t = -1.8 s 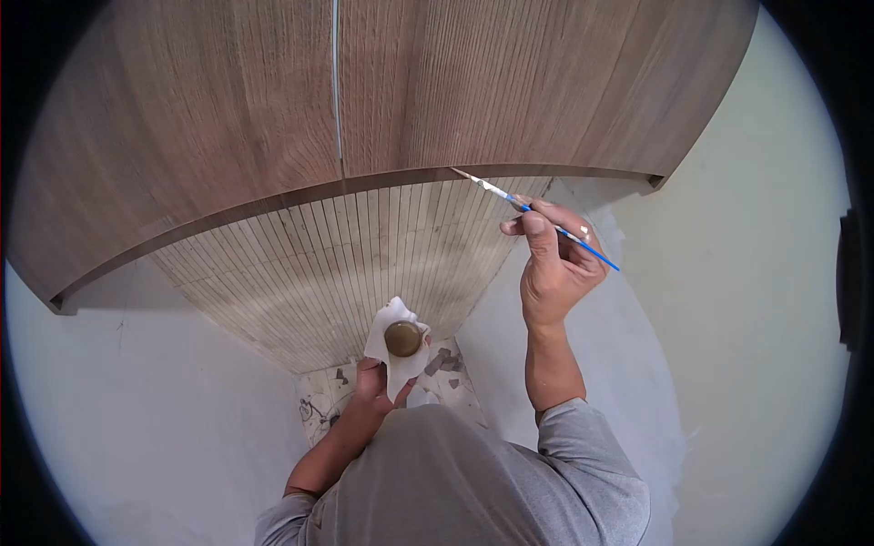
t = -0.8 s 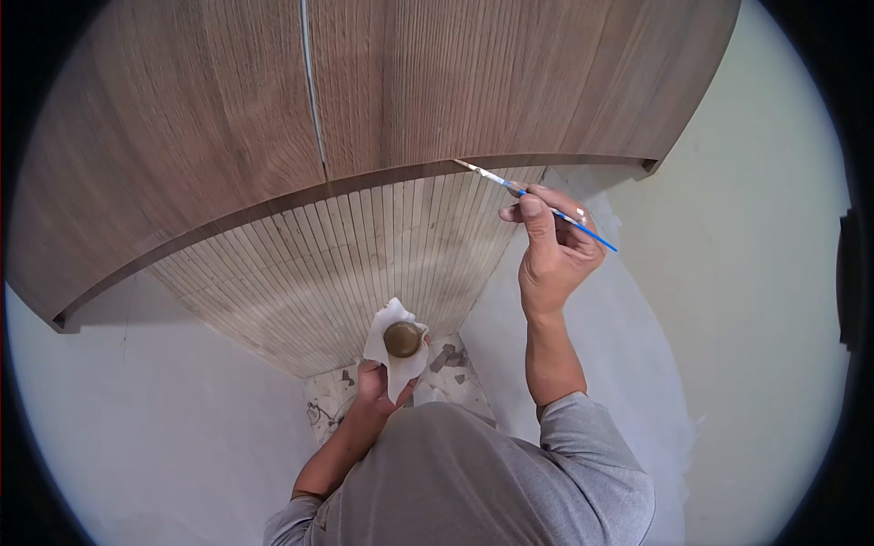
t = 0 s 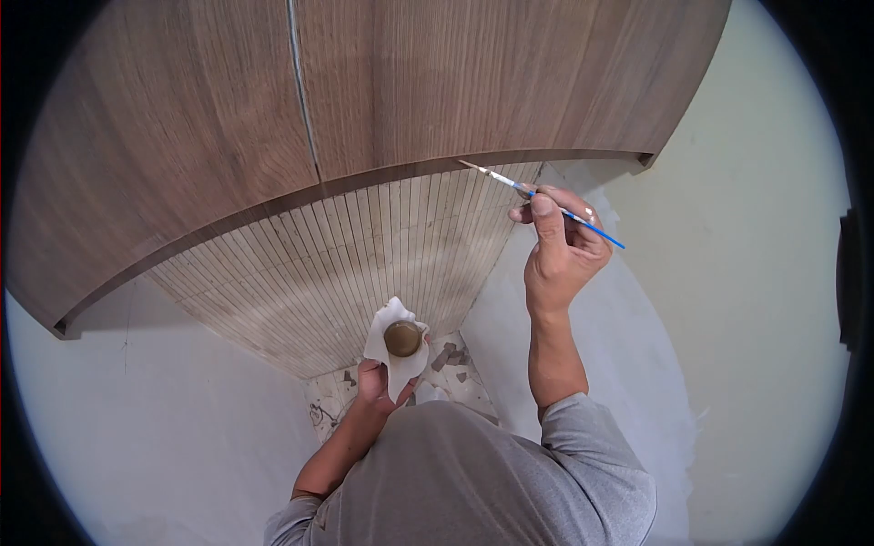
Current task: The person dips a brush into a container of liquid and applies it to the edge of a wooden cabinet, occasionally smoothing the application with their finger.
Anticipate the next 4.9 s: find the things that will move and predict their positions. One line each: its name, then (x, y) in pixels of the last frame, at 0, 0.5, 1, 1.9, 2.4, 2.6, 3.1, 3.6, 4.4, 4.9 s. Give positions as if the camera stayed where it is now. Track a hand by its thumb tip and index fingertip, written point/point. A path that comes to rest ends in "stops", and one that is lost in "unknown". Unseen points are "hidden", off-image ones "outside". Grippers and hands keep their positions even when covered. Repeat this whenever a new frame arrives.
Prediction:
thin blue-handled paintbrush: (544, 201) (545, 205) (476, 288) (461, 331) (482, 314) (498, 286) (527, 202) (526, 195) (529, 192) (518, 195)
left hand: (379, 348)/(397, 311) (379, 351)/(397, 312) (378, 346)/(408, 317) (387, 340)/(416, 321) (386, 341)/(413, 317) (388, 339)/(412, 310) stops
right hand: (538, 196)/(540, 188) (540, 197)/(543, 190) (463, 297)/(459, 292) (449, 339)/(446, 333) (469, 322)/(471, 319) (489, 291)/(493, 282) (515, 206)/(529, 197) (512, 193)/(524, 185) (515, 192)/(527, 185) (503, 195)/(515, 187)

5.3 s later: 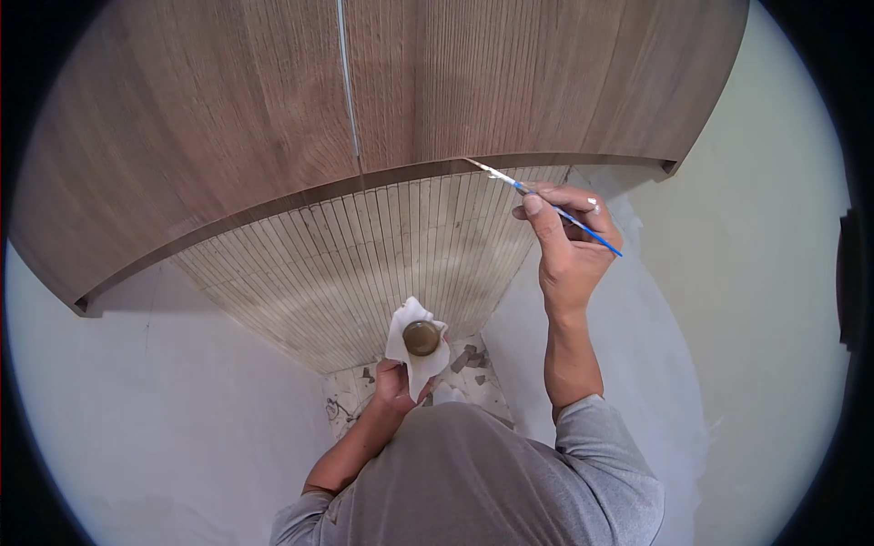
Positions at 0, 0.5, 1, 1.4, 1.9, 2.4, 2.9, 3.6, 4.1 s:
thin blue-handled paintbrush: (544, 202) (548, 201) (553, 208) (578, 219) (505, 225) (443, 251) (468, 235) (467, 238) (458, 253)
left hand: (398, 357)/(416, 313) (399, 350)/(416, 311) (399, 339)/(418, 310) (396, 331)/(415, 307) (397, 334)/(414, 310) (397, 340)/(416, 314) (397, 349)/(416, 311) (397, 345)/(420, 309) (403, 327)/(425, 309)
right hand: (530, 200)/(541, 193) (534, 198)/(545, 191) (542, 204)/(552, 198) (561, 213)/(571, 191) (496, 219)/(528, 149) (441, 245)/(431, 174) (458, 230)/(479, 154) (462, 233)/(465, 162) (457, 249)/(448, 166)

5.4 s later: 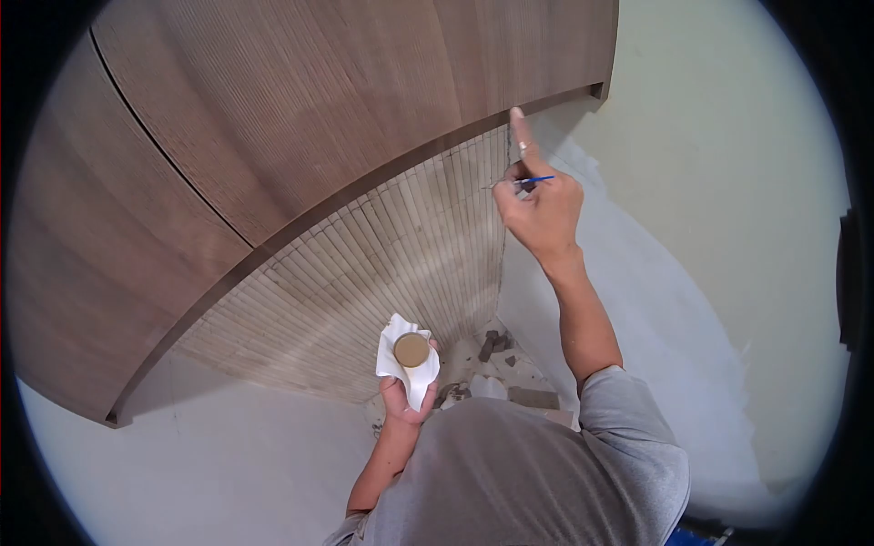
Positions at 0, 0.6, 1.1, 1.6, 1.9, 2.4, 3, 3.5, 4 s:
thin blue-handled paintbrush: (518, 183) (553, 163) (505, 197) (457, 305) (446, 326) (452, 326) (460, 334) (469, 332) (432, 336)
left hand: (388, 360)/(402, 329) (387, 353)/(401, 330) (390, 362)/(404, 329) (391, 352)/(408, 326) (390, 360)/(415, 336) (397, 362)/(422, 337) (407, 360)/(424, 334) (408, 359)/(426, 336) (400, 363)/(419, 337)
right hand: (510, 187)/(515, 113) (545, 165)/(556, 103) (496, 199)/(485, 130) (454, 314)/(436, 308) (444, 333)/(430, 332) (449, 335)/(435, 332) (457, 340)/(443, 337) (458, 341)/(455, 335) (423, 343)/(420, 340)

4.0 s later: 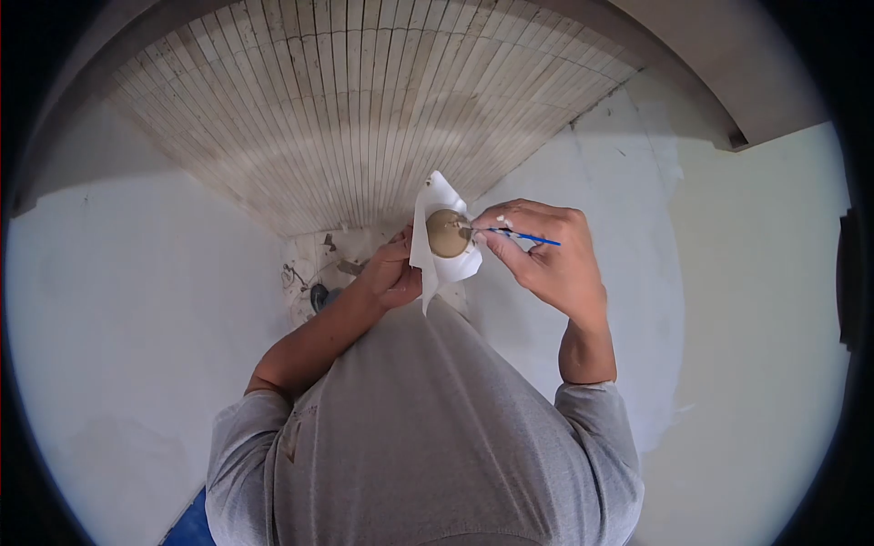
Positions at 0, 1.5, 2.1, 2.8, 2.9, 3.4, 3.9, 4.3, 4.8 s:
thin blue-handled paintbrush: (505, 232) (483, 221) (491, 221) (483, 213) (484, 216) (479, 212) (506, 250) (524, 260) (533, 245)
right hand: (489, 233)/(485, 226) (466, 224)/(463, 216) (481, 222)/(481, 218) (470, 218)/(468, 210) (477, 223)/(475, 215) (467, 225)/(468, 218) (493, 251)/(486, 244) (509, 260)/(504, 252) (514, 245)/(512, 238)

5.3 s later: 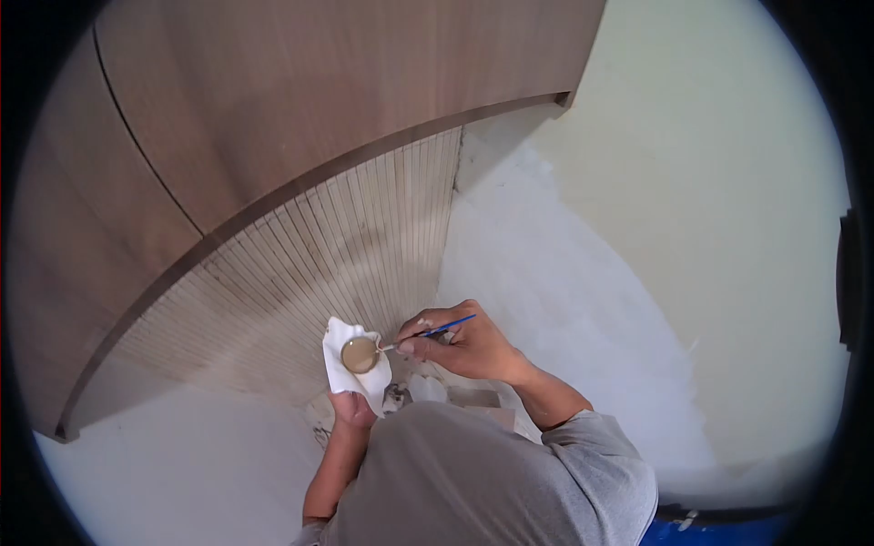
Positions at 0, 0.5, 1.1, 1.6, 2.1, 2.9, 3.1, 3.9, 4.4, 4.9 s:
thin blue-handled paintbrush: (421, 334) (522, 206) (533, 131) (519, 126) (520, 124) (524, 122) (521, 123) (524, 164) (498, 164) (508, 162)
small paint cup wrapped in white tissue: (359, 356) (333, 364) (325, 369) (331, 361) stops
left hand: (328, 352)/(341, 325) (305, 361)/(325, 341) (296, 369)/(320, 348) (303, 359)/(322, 338) stops
right hand: (410, 349)/(403, 342) (518, 207)/(513, 197) (528, 124)/(520, 125) (505, 118)/(503, 119) (504, 116)/(502, 118) (508, 114)/(506, 117) (504, 115)/(504, 117) (515, 158)/(518, 153) (491, 158)/(494, 155) unknown

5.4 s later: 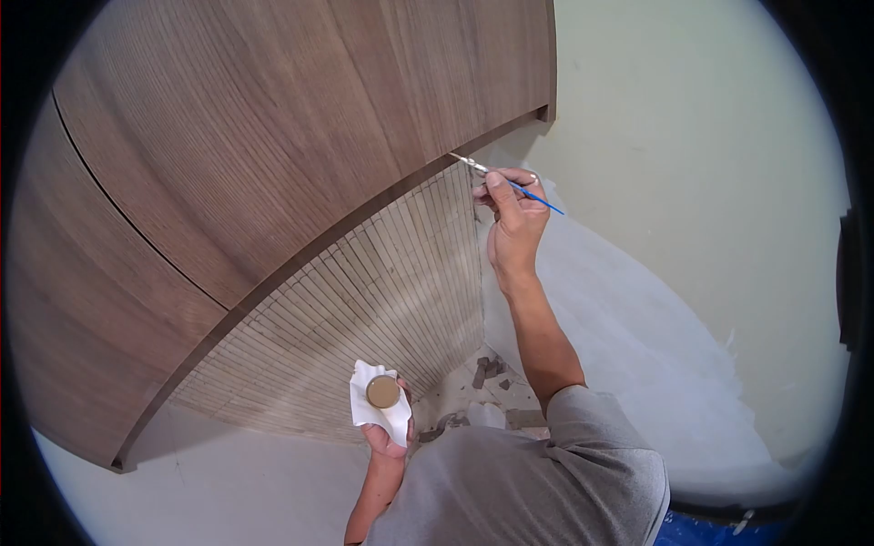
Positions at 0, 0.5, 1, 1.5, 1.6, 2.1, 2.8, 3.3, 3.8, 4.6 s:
thin blue-handled paintbrush: (508, 183) (507, 182) (505, 181) (513, 180) (514, 179) (521, 177) (529, 173) (532, 173) (534, 172) (519, 178)

